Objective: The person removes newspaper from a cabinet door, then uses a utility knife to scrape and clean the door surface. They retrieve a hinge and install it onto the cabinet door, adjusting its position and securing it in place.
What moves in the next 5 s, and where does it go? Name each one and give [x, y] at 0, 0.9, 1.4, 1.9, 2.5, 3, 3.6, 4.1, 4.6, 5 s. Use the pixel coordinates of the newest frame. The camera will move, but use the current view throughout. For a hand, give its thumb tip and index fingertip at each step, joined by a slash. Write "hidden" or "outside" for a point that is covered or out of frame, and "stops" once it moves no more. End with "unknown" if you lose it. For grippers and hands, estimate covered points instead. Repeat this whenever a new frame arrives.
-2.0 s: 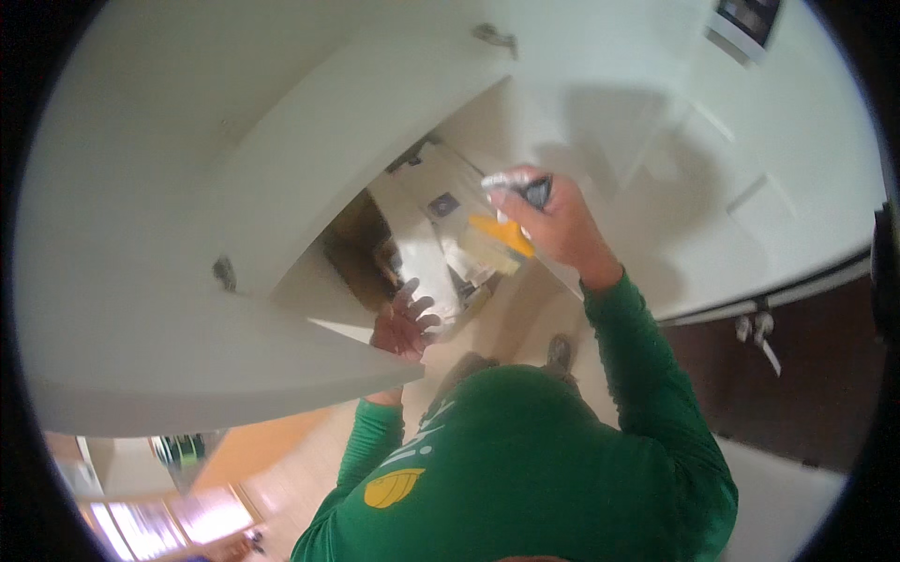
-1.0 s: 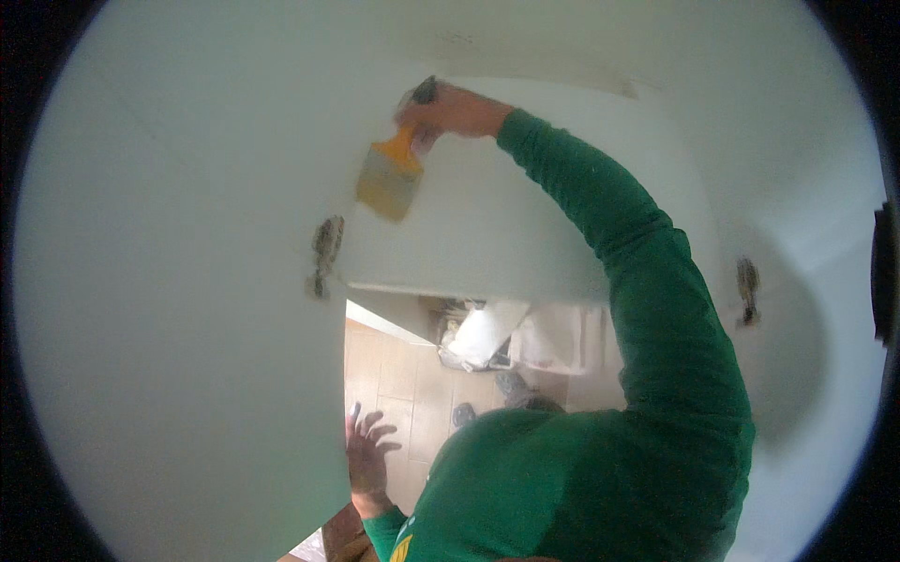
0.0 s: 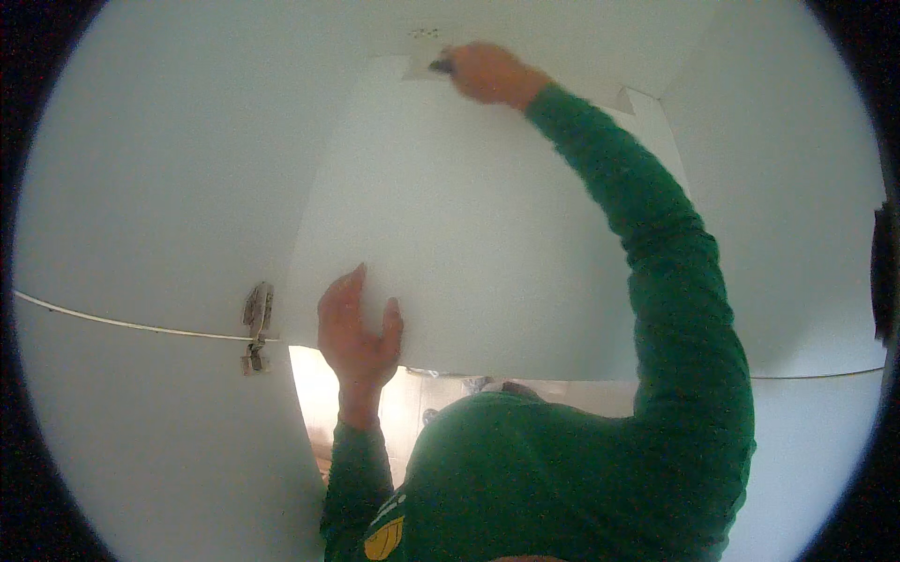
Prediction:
wide paintbrush with yellow handle: [442, 65] [540, 98] [625, 117] [556, 228] [677, 375] [687, 206] [567, 160] [425, 117] [511, 339] [635, 337]
left hand: [389, 303]/[364, 266] [375, 296]/[359, 270] [382, 304]/[365, 274] [388, 293]/[368, 264] [338, 309]/[329, 275] [357, 307]/[344, 272] [315, 351]/[302, 319] [314, 379]/[299, 346] [422, 283]/[412, 225] [611, 222]/[610, 177]
right hand: [463, 71]/[464, 64] [536, 102]/[555, 98] [628, 118]/[635, 112] [558, 249]/[553, 232] [684, 346]/[691, 351] [668, 207]/[668, 195] [554, 172]/[549, 156] [443, 126]/[432, 116] [520, 312]/[520, 313] [687, 317]/[676, 314]

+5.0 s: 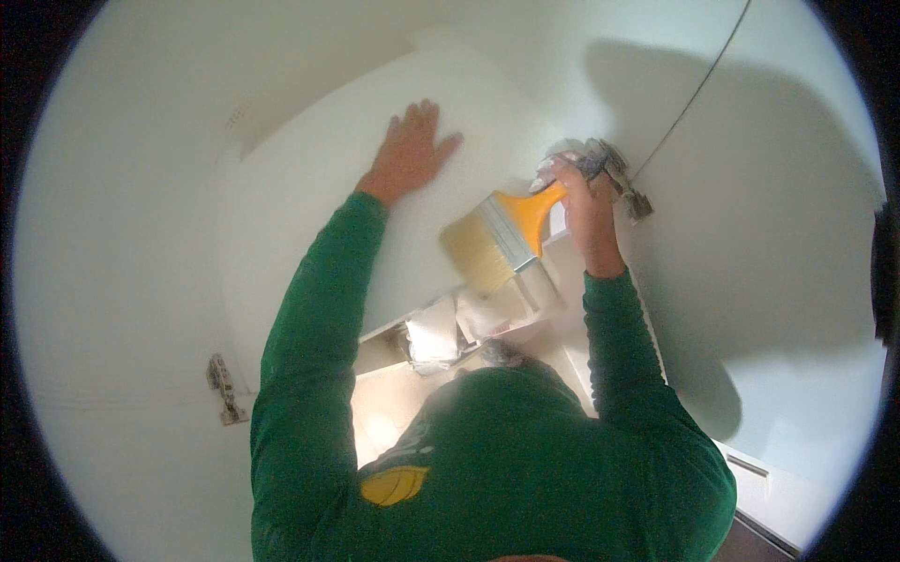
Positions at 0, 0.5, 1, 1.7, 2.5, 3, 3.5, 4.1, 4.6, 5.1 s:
wide paintbrush with yellow handle: [523, 218] [533, 227] [487, 137] [386, 264] [594, 260] [603, 284] [460, 248] [266, 328] [233, 266] [408, 471]
left hand: [453, 141]/[430, 107] [487, 222]/[485, 167] [470, 330]/[451, 270] [325, 373]/[284, 355] [496, 319]/[492, 265] [489, 322]/[480, 274] [403, 349]/[363, 323] [414, 414]/[387, 405] [397, 453]/[400, 448] [412, 479]/[422, 476]
right hand: [560, 164]/[551, 169] [575, 176]/[564, 177] [473, 140]/[482, 119] [393, 290]/[385, 272] [629, 230]/[624, 236] [634, 254]/[629, 255] [444, 267]/[459, 246] [283, 307]/[290, 289] [236, 283]/[231, 265] [419, 475]/[406, 469]

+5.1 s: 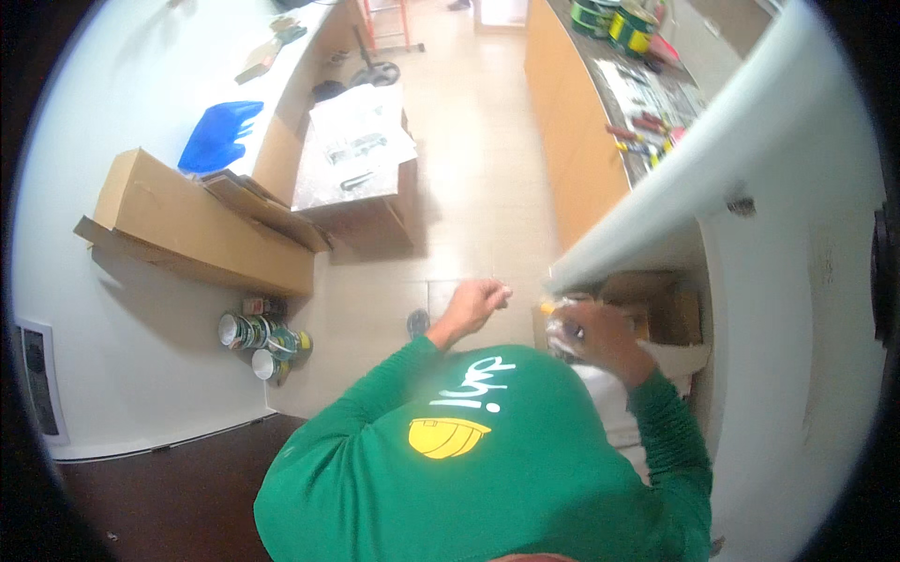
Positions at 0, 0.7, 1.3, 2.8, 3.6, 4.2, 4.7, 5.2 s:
wide paintbrush with yellow handle: [560, 318] [397, 227] [386, 202] hidden hidden hidden hidden hidden
left hand: [510, 293]/[502, 302] [397, 240]/[404, 224] [372, 185]/[376, 193] [408, 48]/[411, 52] outside outside outside outside
right hand: [555, 333]/[559, 314] [380, 225]/[388, 219] [470, 163]/[478, 160] [525, 37]/[527, 40] outside outside outside outside

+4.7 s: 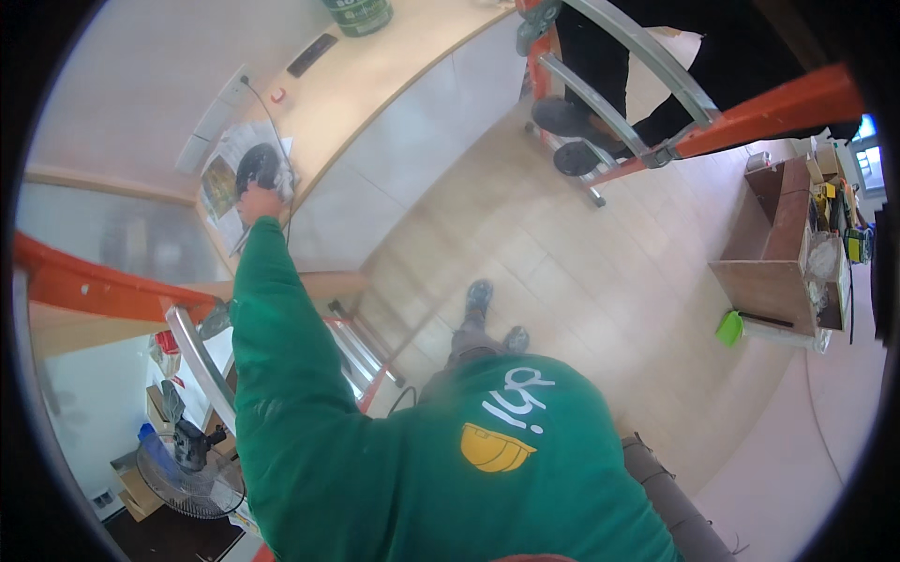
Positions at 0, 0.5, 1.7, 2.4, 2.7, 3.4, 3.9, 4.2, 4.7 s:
black zippered tool pouch: [257, 169] [218, 163] [800, 240] [781, 69] [758, 28] outside outside outside outside
left hand: [265, 190]/[253, 187] [196, 148]/[197, 161] [768, 244]/[764, 233] [732, 98]/[728, 83] [715, 55]/[705, 43] outside outside outside outside
right hand: [606, 420]/[611, 413] [643, 349]/[638, 349] [772, 257]/[769, 253] [743, 92]/[743, 77] [722, 47]/[716, 40] outside outside outside outside

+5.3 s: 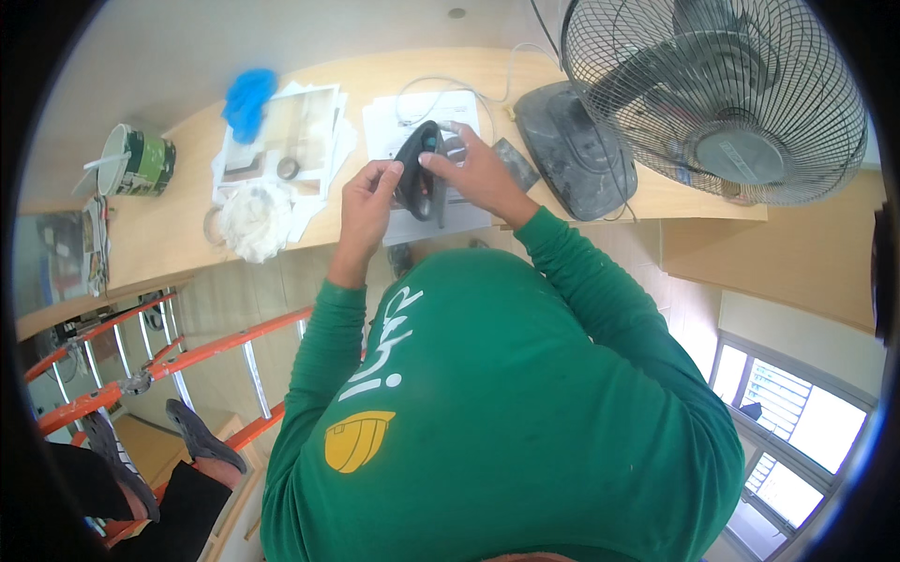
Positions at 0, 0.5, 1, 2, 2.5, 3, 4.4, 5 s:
black zippered tool pouch: [420, 170] [437, 168] [418, 163] [397, 168] [402, 165] [409, 167] [403, 169] [414, 172]
gray utility knife: hidden [438, 192] [416, 179] hidden hidden [487, 155] [471, 174] [471, 174]
left hand: [397, 167]/[403, 167] [391, 155]/[398, 156] [369, 146]/[378, 147] [392, 170]/[396, 167] [401, 166]/[403, 164] [393, 156]/[397, 157] [417, 219]/[419, 201] [398, 144]/[396, 134]
right hand: [433, 158]/[448, 127] [478, 155]/[478, 133] [463, 151]/[464, 143] [425, 172]/[421, 162] [427, 193]/[424, 179] [505, 166]/[507, 160] [426, 126]/[411, 120] [418, 134]/[412, 128]

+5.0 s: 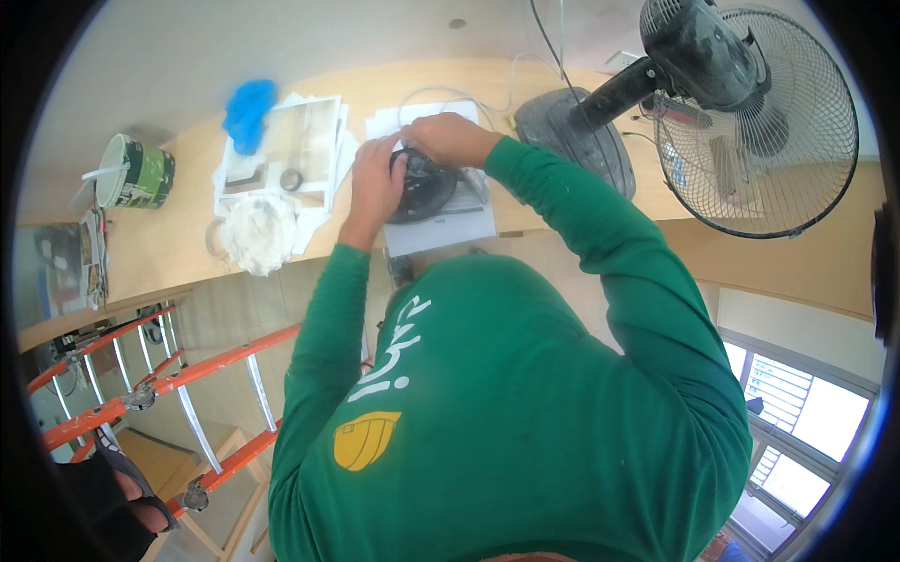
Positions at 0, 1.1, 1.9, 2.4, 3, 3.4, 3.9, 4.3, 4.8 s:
black zippered tool pouch: [419, 185] [382, 147] [431, 178] [441, 191] [441, 191] [441, 191] [441, 191] [441, 191] hidden
gray utility knife: [474, 185] [452, 149] [494, 210] [473, 410] [403, 539] outside [235, 551] [172, 519] [112, 470]
left hand: [401, 157]/[399, 147] [352, 123]/[358, 127] [441, 221]/[432, 205] [457, 422]/[450, 398] [458, 538]/[448, 530] outside [295, 554]/[291, 546] [183, 524]/[178, 512] [111, 471]/[110, 460]
right hand: [421, 146]/[415, 141] [444, 169]/[456, 150] [493, 235]/[490, 226] [473, 401]/[458, 404] [402, 538]/[397, 534] outside [231, 547]/[239, 546] [169, 513]/[176, 517] [107, 465]/[112, 466]

